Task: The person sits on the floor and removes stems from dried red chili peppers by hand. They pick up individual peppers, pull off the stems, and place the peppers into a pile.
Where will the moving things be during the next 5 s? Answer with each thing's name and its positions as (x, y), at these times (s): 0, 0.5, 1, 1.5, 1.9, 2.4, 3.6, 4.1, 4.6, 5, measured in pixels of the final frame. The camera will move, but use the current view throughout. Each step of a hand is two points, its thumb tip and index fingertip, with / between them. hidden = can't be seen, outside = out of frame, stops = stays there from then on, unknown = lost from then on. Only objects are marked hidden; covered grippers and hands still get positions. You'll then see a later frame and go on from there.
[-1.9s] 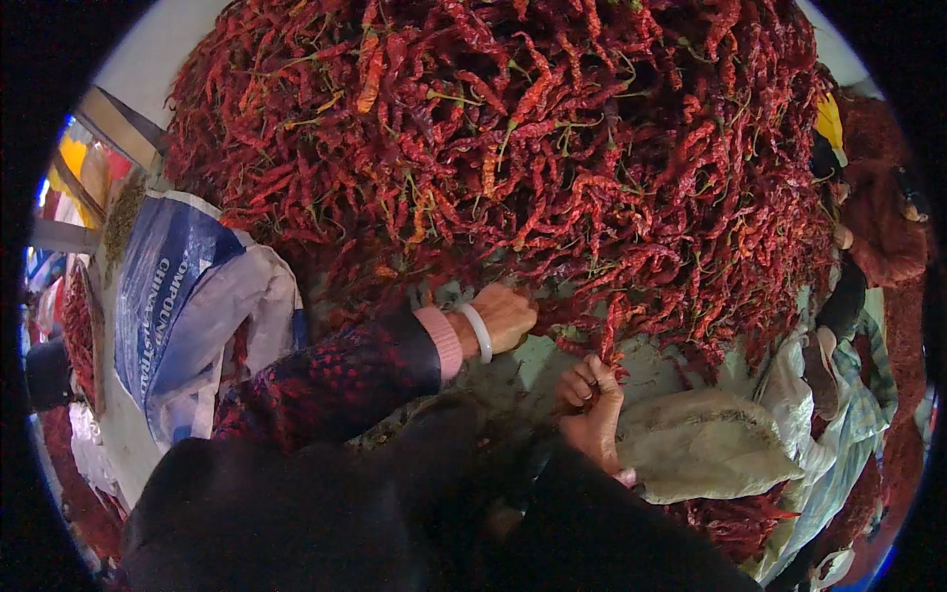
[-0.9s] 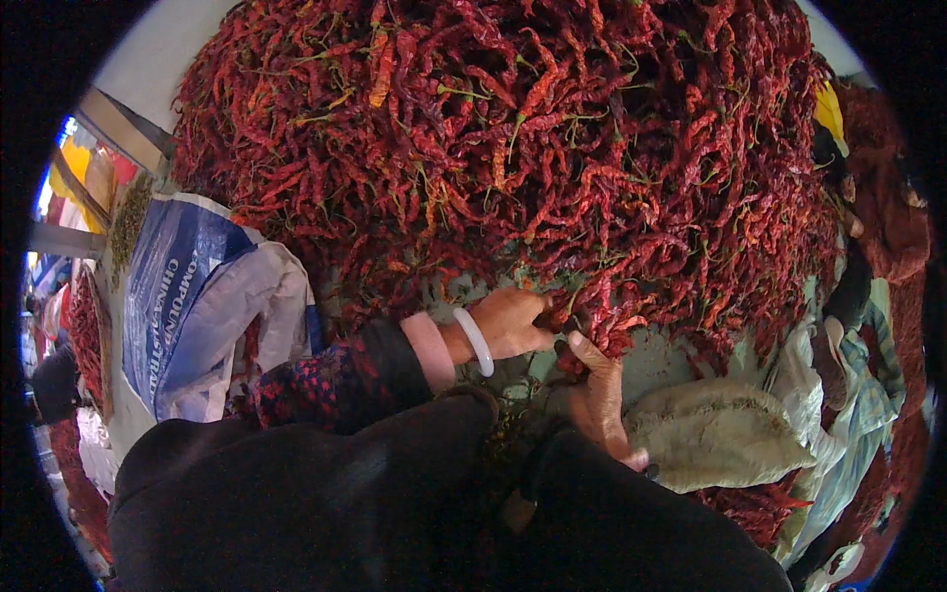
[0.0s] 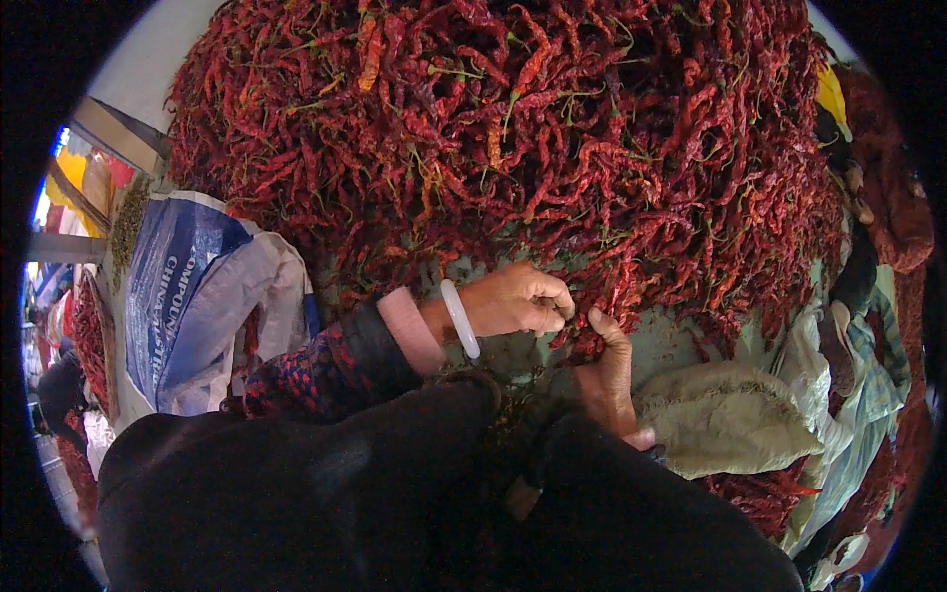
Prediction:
bunch of dried red chili peppers: (604, 314) (605, 317) (601, 318) (603, 320) (601, 322) (586, 335) (616, 334) (584, 343) (581, 346) (575, 351)
left hand: (558, 327)/(561, 322) (557, 326)/(554, 315) (555, 327)/(553, 320) (543, 331)/(556, 298) (562, 336)/(572, 324) (556, 314)/(568, 314) (532, 367)/(548, 352) (561, 329)/(565, 323) (556, 319)/(563, 315) (545, 334)/(556, 332)
right hand: (596, 312)/(591, 292) (593, 320)/(583, 297) (588, 317)/(589, 297) (604, 308)/(595, 302) (595, 311)/(590, 307) (573, 323)/(563, 321) (617, 349)/(594, 322) (573, 353)/(556, 327) (570, 351)/(558, 324) (575, 367)/(568, 341)

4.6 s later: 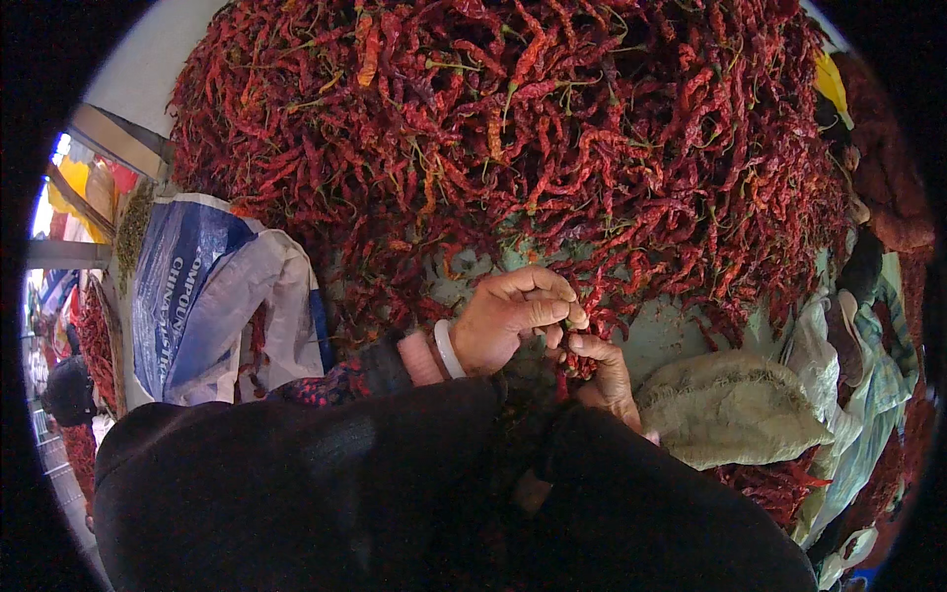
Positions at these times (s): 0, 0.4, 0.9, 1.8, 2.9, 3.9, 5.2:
bunch of dried red chili peppers: (587, 334) (582, 340) (650, 342) (622, 331) (791, 505) hidden hidden
left hand: (562, 307)/(569, 303) (551, 323)/(562, 321) (540, 392)/(556, 385) (557, 343)/(573, 334) (522, 378)/(535, 379) (517, 368)/(529, 369) (524, 375)/(539, 376)
right hand: (576, 339)/(565, 313) (582, 356)/(575, 331) (653, 362)/(632, 328) (635, 320)/(622, 303) (776, 538)/(818, 508) (734, 536)/(759, 508) (751, 439)/(751, 416)

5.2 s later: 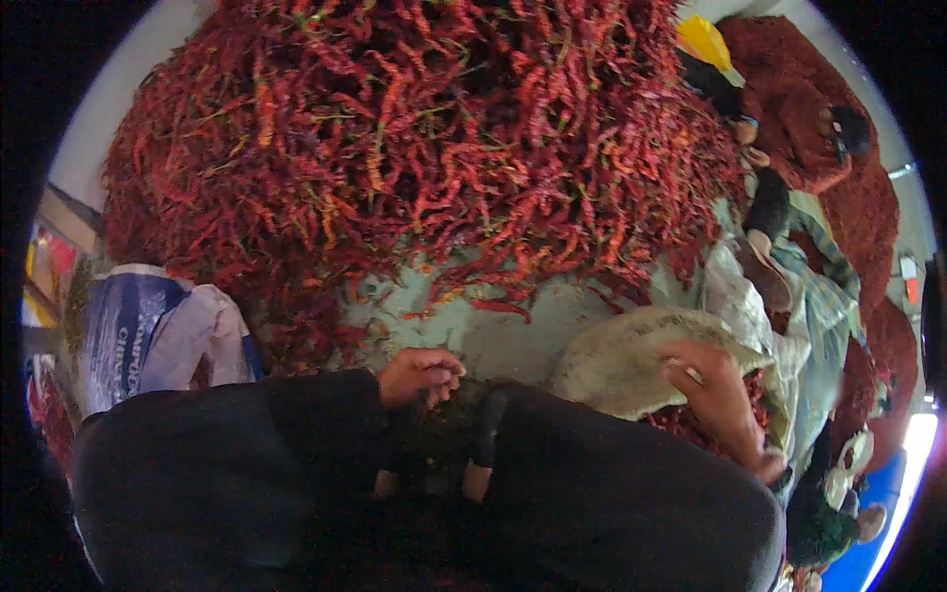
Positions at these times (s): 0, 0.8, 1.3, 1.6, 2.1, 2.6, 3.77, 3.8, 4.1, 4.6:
small handful of dried red chili peppers: hidden (507, 308) (459, 330) (457, 354) (466, 353) (517, 335) (485, 305) (480, 307) (468, 320) (474, 321)
left hand: (447, 375)/(461, 374) (460, 378)/(471, 377) (446, 334)/(454, 328) (445, 346)/(447, 352) (447, 350)/(450, 355) (445, 351)/(449, 352) (440, 338)/(443, 329) (439, 335)/(441, 323) (452, 354)/(452, 352) (454, 356)/(452, 362)
right hand: (672, 374)/(665, 353) (508, 317)/(509, 301) (473, 342)/(466, 331) (462, 367)/(457, 356) (470, 353)/(489, 343) (512, 309)/(510, 305) (478, 313)/(481, 315) (468, 321)/(472, 321) (457, 334)/(458, 332) (466, 328)/(467, 332)

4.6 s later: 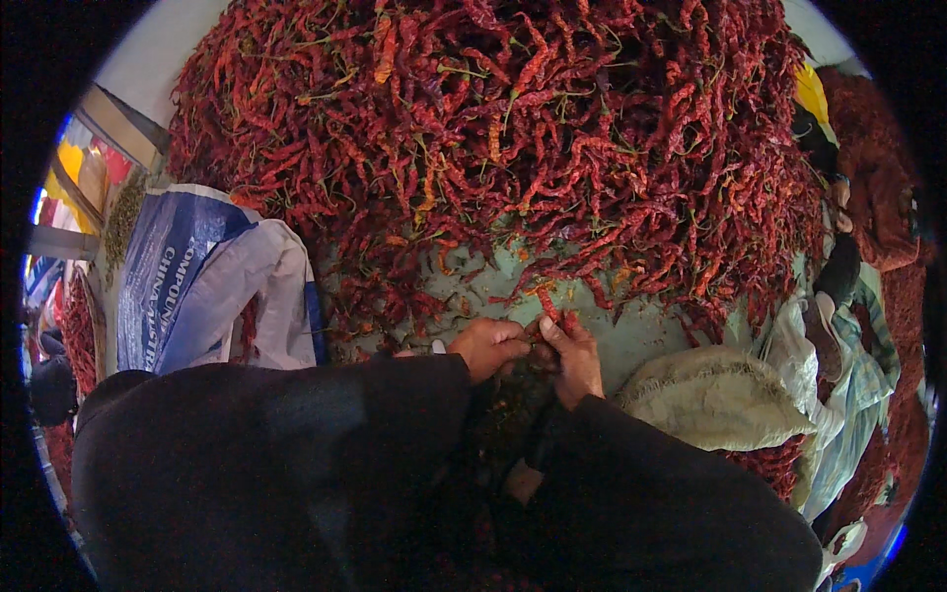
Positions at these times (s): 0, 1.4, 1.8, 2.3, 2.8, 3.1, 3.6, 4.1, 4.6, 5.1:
small handful of dried red chili peppers: (553, 317) (560, 326) (546, 327) (555, 336) (659, 333) (599, 320) (542, 326) (549, 328) (545, 349) (572, 331)
left hand: (525, 348)/(520, 354) (533, 321)/(547, 309) (516, 331)/(529, 325) (527, 361)/(539, 371) (492, 363)/(508, 367) (485, 314)/(493, 306) (498, 307)/(494, 311) (504, 332)/(520, 307) (518, 345)/(532, 346) (479, 313)/(498, 311)
right hand: (545, 323)/(542, 326) (562, 325)/(554, 330) (560, 321)/(544, 333) (561, 333)/(547, 342) (678, 311)/(660, 314) (600, 316)/(591, 313) (527, 336)/(532, 334) (539, 329)/(540, 326) (523, 354)/(520, 349) (569, 345)/(565, 329)

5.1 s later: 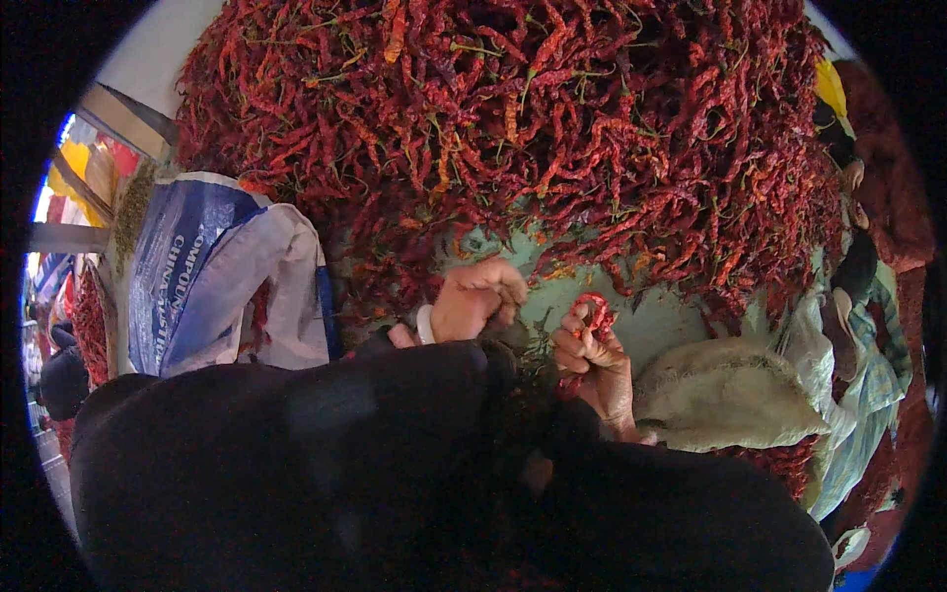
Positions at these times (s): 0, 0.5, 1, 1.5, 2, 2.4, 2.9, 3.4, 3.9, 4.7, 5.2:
small handful of dried red chili peppers: (595, 321) (677, 311) (629, 278) (673, 259) (662, 258) (598, 285) (593, 325) (571, 345) (567, 346) (560, 350) (559, 358)
left hand: (500, 300)/(520, 298) (533, 390)/(560, 387) (533, 397)/(549, 395) (531, 379)/(551, 379) (550, 303)/(566, 317) (544, 268)/(553, 277) (564, 300)/(560, 313) (563, 324)/(559, 322) (558, 319)/(565, 315) (544, 289)/(561, 292) (542, 301)/(554, 305)
right hand: (592, 335)/(588, 318) (680, 297)/(681, 290) (616, 283)/(636, 271) (668, 250)/(678, 260) (670, 255)/(665, 249) (596, 289)/(593, 279) (596, 314)/(593, 327) (549, 343)/(552, 331) (548, 371)/(543, 356) (547, 343)/(542, 338) (538, 357)/(532, 343)

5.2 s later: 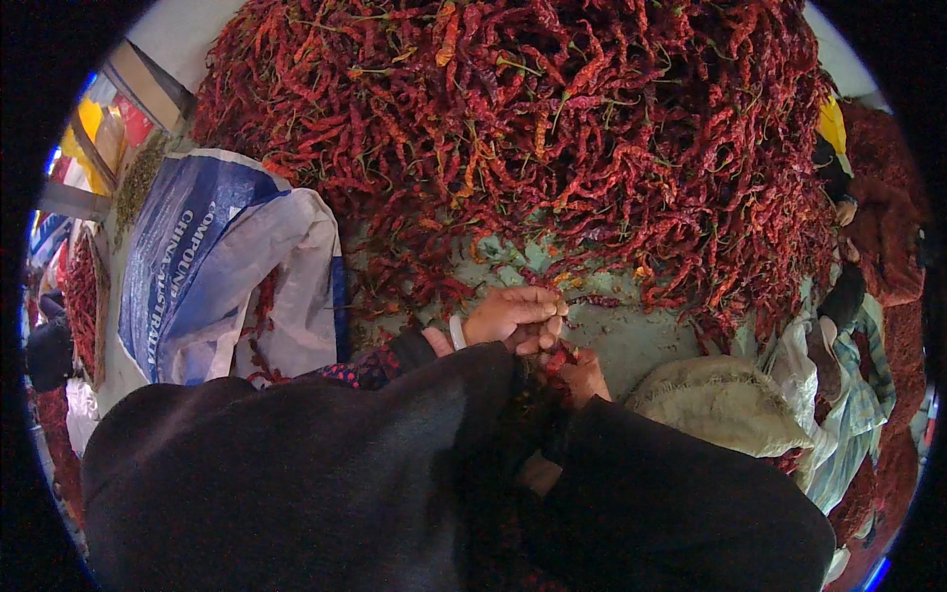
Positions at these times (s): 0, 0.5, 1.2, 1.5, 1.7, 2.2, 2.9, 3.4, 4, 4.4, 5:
small handful of dried red chili peppers: (559, 363) (615, 357) (539, 288) (565, 273) (584, 277) (538, 343) (550, 354) (544, 368) (604, 386) (629, 352) (598, 307)
left hand: (550, 306)/(561, 311) (516, 356)/(530, 356) (537, 411)/(550, 407) (535, 363)/(547, 361) (515, 287)/(526, 279) (523, 297)/(535, 292) (522, 300)/(538, 299) (533, 313)/(542, 318) (516, 348)/(522, 353) (539, 419)/(557, 418) (533, 391)/(546, 389)
right hand: (540, 360)/(534, 348) (602, 348)/(597, 352) (545, 304)/(548, 283) (560, 281)/(567, 263) (571, 282)/(580, 262) (525, 350)/(525, 338) (537, 356)/(532, 348) (530, 376)/(527, 369) (569, 395)/(561, 382) (626, 338)/(624, 335) (601, 314)/(603, 295)

